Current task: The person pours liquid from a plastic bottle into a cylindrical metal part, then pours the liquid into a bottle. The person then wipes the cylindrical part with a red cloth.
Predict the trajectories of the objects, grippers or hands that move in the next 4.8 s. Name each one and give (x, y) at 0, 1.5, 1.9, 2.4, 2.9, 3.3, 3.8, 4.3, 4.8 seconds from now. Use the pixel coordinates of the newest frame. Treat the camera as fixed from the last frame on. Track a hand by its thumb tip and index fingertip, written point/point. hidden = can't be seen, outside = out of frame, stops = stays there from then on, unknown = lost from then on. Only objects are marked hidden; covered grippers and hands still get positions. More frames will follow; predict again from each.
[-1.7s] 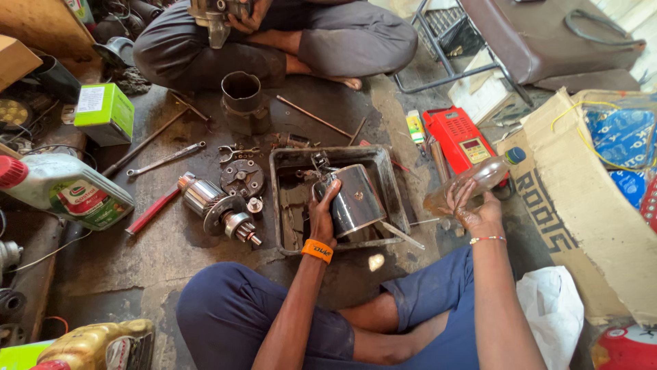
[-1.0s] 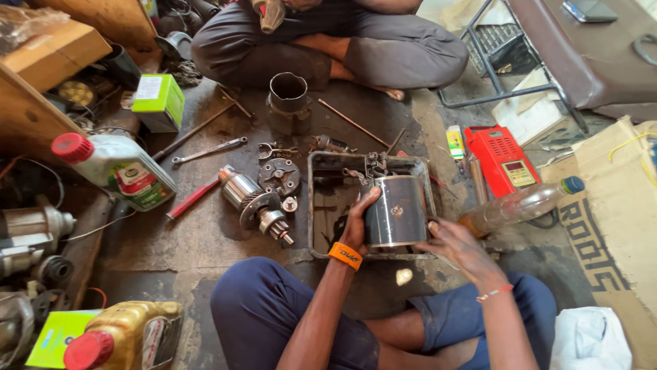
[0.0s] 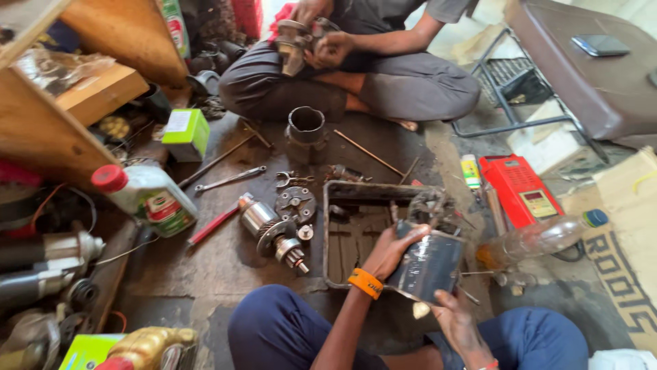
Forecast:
black cylindrical metal motor housing: (427, 261) (392, 231) (389, 235) (397, 236) (405, 237) (405, 241) stops
clear plastic bottle with blue cap: (536, 241) (547, 234) (540, 234) (559, 237) (583, 169) (509, 99) (411, 105) (375, 114) (405, 112)
left hand: (422, 231)/(424, 230) (364, 212)/(381, 211) (362, 212)/(377, 212) (364, 219)/(380, 216) (382, 219)/(388, 220) (405, 228)/(403, 225) (416, 235)/(409, 226) stops
right hand: (439, 290)/(428, 271) (559, 261)/(495, 229) (537, 240)/(480, 239) (545, 243)/(531, 227) (521, 200)/(540, 171) (476, 150)/(482, 128) (415, 148)/(410, 128) (387, 149)/(390, 123) (419, 147)/(413, 125)

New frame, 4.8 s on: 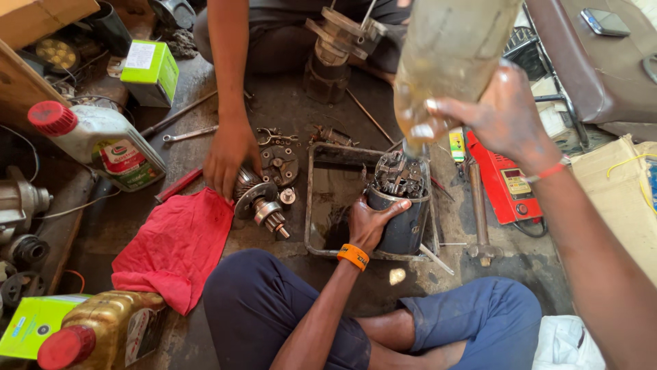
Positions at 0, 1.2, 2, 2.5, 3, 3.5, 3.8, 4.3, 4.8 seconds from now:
black cylindrical metal motor housing: (397, 212) (399, 213) (396, 211) (396, 211) (392, 211) (385, 200) (376, 194) stops
clear plastic bottle with blue cap: (452, 57) (495, 54) (501, 64) (509, 72) (519, 85) (571, 163) (577, 212) (578, 234) (529, 245)
left hand: (407, 204)/(398, 194) (407, 206)/(395, 195) (403, 202)/(393, 193) (404, 202)/(393, 198) (398, 198)/(392, 192) (352, 184)/(375, 182) (337, 182)/(365, 175) stops
right hand: (437, 108)/(433, 80) (461, 105)/(466, 80) (471, 110)/(483, 86) (477, 123)/(483, 101) (478, 134)/(480, 109) (531, 185)/(562, 160) (522, 236)/(572, 211) (503, 232)/(538, 213) (479, 233)/(483, 223)

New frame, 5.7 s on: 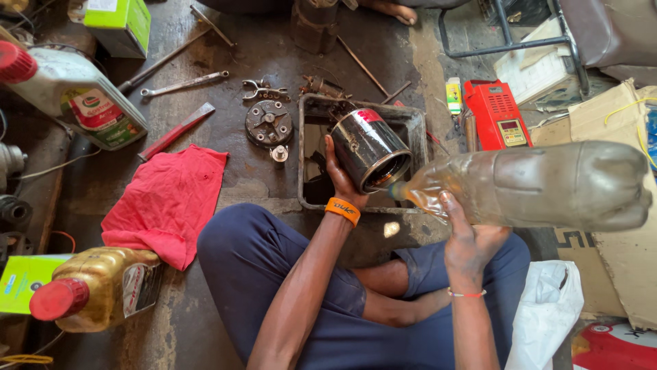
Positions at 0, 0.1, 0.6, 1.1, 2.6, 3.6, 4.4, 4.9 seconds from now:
black cylindrical metal motor housing: (369, 149) (368, 147) (368, 149) (368, 147) (370, 150) (374, 156) stops
clear plastic bottle with blue cap: (534, 186) (539, 190) (541, 189) (564, 188) (571, 193) (610, 134) (616, 134) (588, 136)
left hand: (324, 137)/(356, 127) (325, 137)/(357, 127) (324, 138)/(354, 127) (324, 137)/(355, 128) (327, 139)/(356, 130) (336, 138)/(361, 133) (346, 136)/(368, 137) (337, 135)/(370, 132)
right hand: (445, 195)/(474, 177) (452, 196)/(479, 183) (457, 206)/(500, 188) (473, 190)/(503, 178) (475, 182)/(503, 169) (510, 155)/(541, 133) (520, 159)/(555, 128) (499, 164)/(514, 147)

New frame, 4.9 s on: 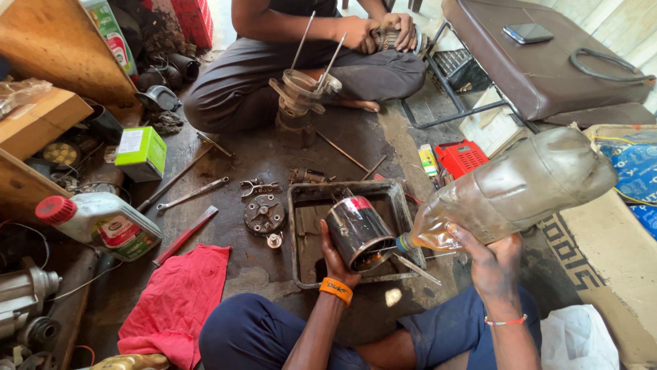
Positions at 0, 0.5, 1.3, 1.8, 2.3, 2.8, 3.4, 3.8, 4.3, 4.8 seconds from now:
black cylindrical metal motor housing: (360, 232) (354, 232) (366, 237) (363, 235) (352, 229) (356, 229) (369, 235) (379, 240) stops
clear plastic bottle with blue cap: (513, 192) (532, 179) (450, 137) (500, 140) (514, 143) (488, 128) (432, 118) (412, 106) (382, 111) (381, 112)
left hand: (320, 222)/(351, 213) (311, 225)/(366, 211) (327, 224)/(361, 217) (320, 223)/(361, 214) (310, 223)/(355, 206) (315, 222)/(343, 212) (339, 222)/(359, 220) (353, 225)/(369, 228) (358, 226)/(373, 232) (358, 225)/(370, 226)
right hand: (451, 227)/(460, 210) (470, 217)/(489, 185) (412, 210)/(405, 191) (448, 194)/(451, 171) (473, 183)/(482, 157) (454, 168)/(462, 143) (408, 157)/(416, 135) (389, 143)/(398, 122) (367, 149)/(369, 129) (369, 158)/(370, 140)

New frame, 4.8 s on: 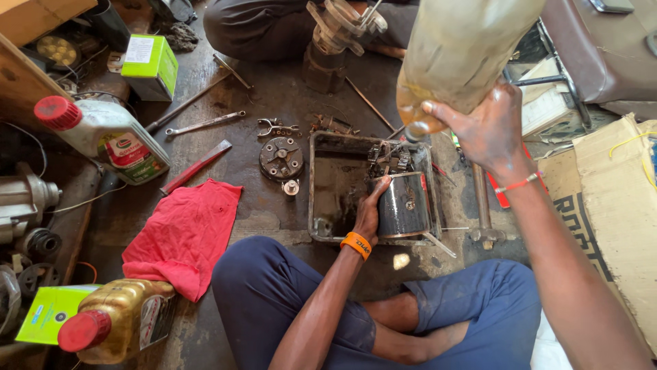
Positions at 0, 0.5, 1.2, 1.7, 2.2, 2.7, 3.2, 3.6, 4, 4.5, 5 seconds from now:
black cylindrical metal motor housing: (401, 201) (395, 193) (384, 187) (382, 186) (379, 186) (371, 182) stops
clear plastic bottle with blue cap: (462, 53) (519, 60) (513, 99) (526, 85) (565, 102) (551, 212) (565, 198) (539, 201) (569, 195) (531, 194) (544, 178)
left hand: (384, 183)/(392, 186) (366, 174)/(386, 175) (353, 172)/(373, 169) (349, 171)/(370, 168) (340, 173)/(366, 166) (332, 174)/(361, 163) stops
right hand: (431, 108)/(438, 86) (470, 110)/(479, 89) (457, 166)/(467, 130) (478, 140)/(488, 113) (504, 155)/(515, 133) (471, 221)/(492, 202) (480, 206)/(506, 189) (460, 215)/(481, 200) (499, 200)/(536, 179) (458, 213)/(487, 193) (500, 199)/(509, 181)

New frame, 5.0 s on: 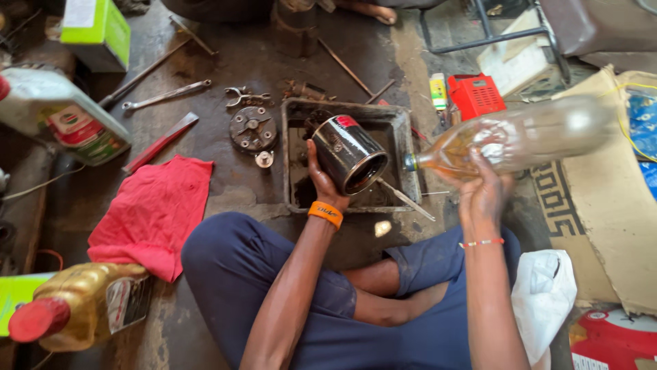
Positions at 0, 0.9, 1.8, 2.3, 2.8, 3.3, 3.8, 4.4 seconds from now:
black cylindrical metal motor housing: (348, 153) (352, 152) (364, 151) (385, 160) (380, 169) (358, 191) (347, 218) (341, 218)
clear plastic bottle with blue cap: (518, 138) (565, 216) (568, 221) stops
left hand: (308, 142)/(335, 133) (320, 138)/(335, 135) (360, 138)/(343, 124) (402, 175)/(373, 138) (392, 185)/(367, 147) (368, 200)/(349, 180) (361, 241)/(343, 200) (341, 253)/(326, 201)
right hand: (476, 161)/(485, 143) (580, 219)/(505, 215) (382, 183)/(384, 146) (376, 211)/(375, 171) (376, 219)/(377, 171) (363, 240)/(354, 191) (358, 260)/(342, 207) (348, 250)/(349, 203)

